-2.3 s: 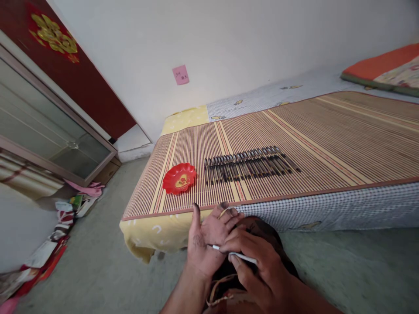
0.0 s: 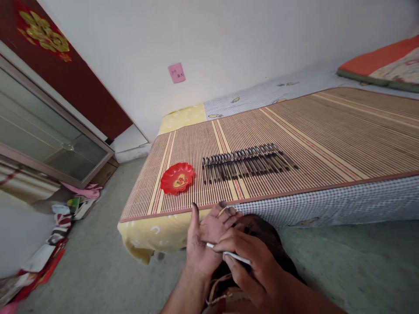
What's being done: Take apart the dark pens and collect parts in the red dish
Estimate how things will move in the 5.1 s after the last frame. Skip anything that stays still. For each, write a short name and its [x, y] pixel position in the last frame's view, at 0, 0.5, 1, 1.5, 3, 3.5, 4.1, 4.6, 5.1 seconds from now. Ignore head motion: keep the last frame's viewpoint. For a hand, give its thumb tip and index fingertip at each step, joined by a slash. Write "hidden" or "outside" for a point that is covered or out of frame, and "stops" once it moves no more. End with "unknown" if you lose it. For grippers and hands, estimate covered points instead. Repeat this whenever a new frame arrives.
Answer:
thin white pen refill: [228, 253] [231, 251] [229, 258] [228, 251] [231, 260] [227, 260] [229, 263] [226, 261] [228, 258]
left hand: [196, 201]/[223, 205] [196, 201]/[223, 205] [196, 202]/[223, 205] [195, 201]/[221, 205] [185, 203]/[219, 187] [189, 203]/[223, 189] [188, 202]/[223, 189] [189, 202]/[224, 190] [190, 202]/[223, 196]
right hand: [229, 262]/[215, 255] [227, 272]/[217, 259] [231, 263]/[218, 261] [226, 267]/[217, 254] [232, 265]/[218, 264] [228, 266]/[213, 260] [231, 269]/[215, 265] [228, 266]/[214, 262] [230, 265]/[217, 259]

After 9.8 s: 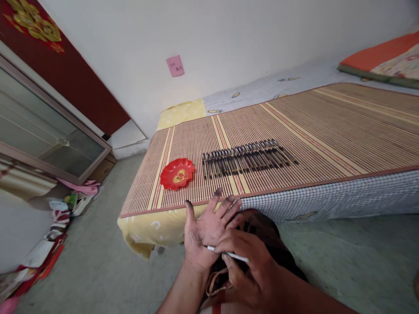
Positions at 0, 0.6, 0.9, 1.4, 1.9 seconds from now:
right hand: [229, 259]/[217, 257] [229, 255]/[217, 250] [230, 254]/[218, 251] [229, 255]/[218, 251] [230, 252]/[218, 247]

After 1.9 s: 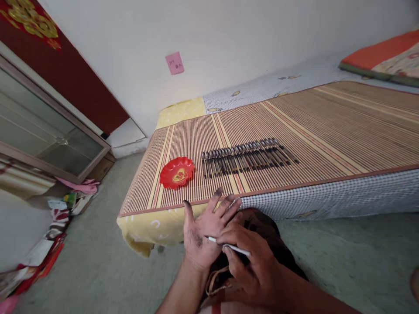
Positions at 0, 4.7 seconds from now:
thin white pen refill: [228, 246] [166, 181]
left hand: [186, 199]/[219, 188] [205, 207]/[209, 211]
right hand: [230, 252]/[219, 247] [221, 220]/[219, 223]

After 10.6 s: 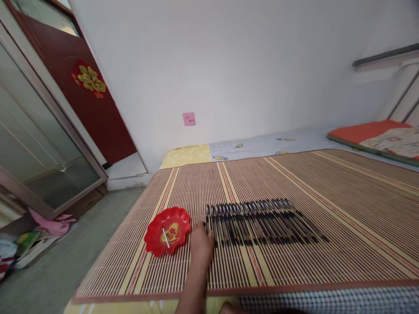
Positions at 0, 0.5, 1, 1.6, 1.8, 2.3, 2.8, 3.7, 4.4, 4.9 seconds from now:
dark pen refill with tip: hidden hidden hidden [291, 188] [293, 187] [294, 187] [284, 188] [226, 220] [231, 214] [234, 205]
left hand: [208, 232]/[206, 226] [207, 235]/[203, 225] [208, 227]/[204, 227] [210, 220]/[206, 219] [210, 226]/[206, 222] [207, 228]/[204, 224] [206, 226]/[206, 227] [226, 220]/[224, 221] [218, 211]/[223, 216] [228, 219]/[225, 225]

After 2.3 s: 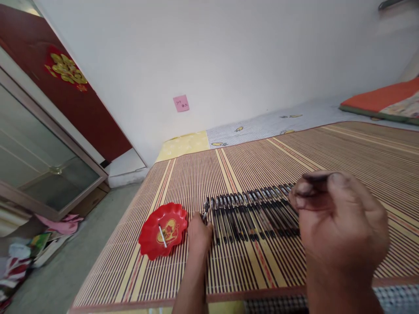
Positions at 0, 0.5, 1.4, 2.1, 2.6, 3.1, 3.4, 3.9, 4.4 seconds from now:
dark pen: [206, 212] [204, 214] [209, 213] [212, 222] [212, 215] [224, 212] [226, 214] [226, 217] [223, 227]
dark pen refill with tip: [317, 177] [301, 178] [224, 222] [230, 213] [233, 202] [260, 186] [253, 190] [252, 194] [230, 206]
left hand: [207, 223]/[204, 218] [205, 221]/[206, 222] [224, 220]/[222, 220] [213, 211]/[221, 214] [226, 219]/[224, 224] [221, 213]/[232, 213] [223, 215]/[232, 215] [225, 219]/[231, 217] [226, 219]/[233, 224]
right hand: [329, 175]/[309, 179] [308, 174]/[293, 180] [225, 203]/[221, 204] [235, 191]/[234, 193] [241, 187]/[236, 185] [280, 174]/[276, 172] [272, 176]/[267, 174] [270, 178]/[264, 175] [241, 194]/[231, 188]

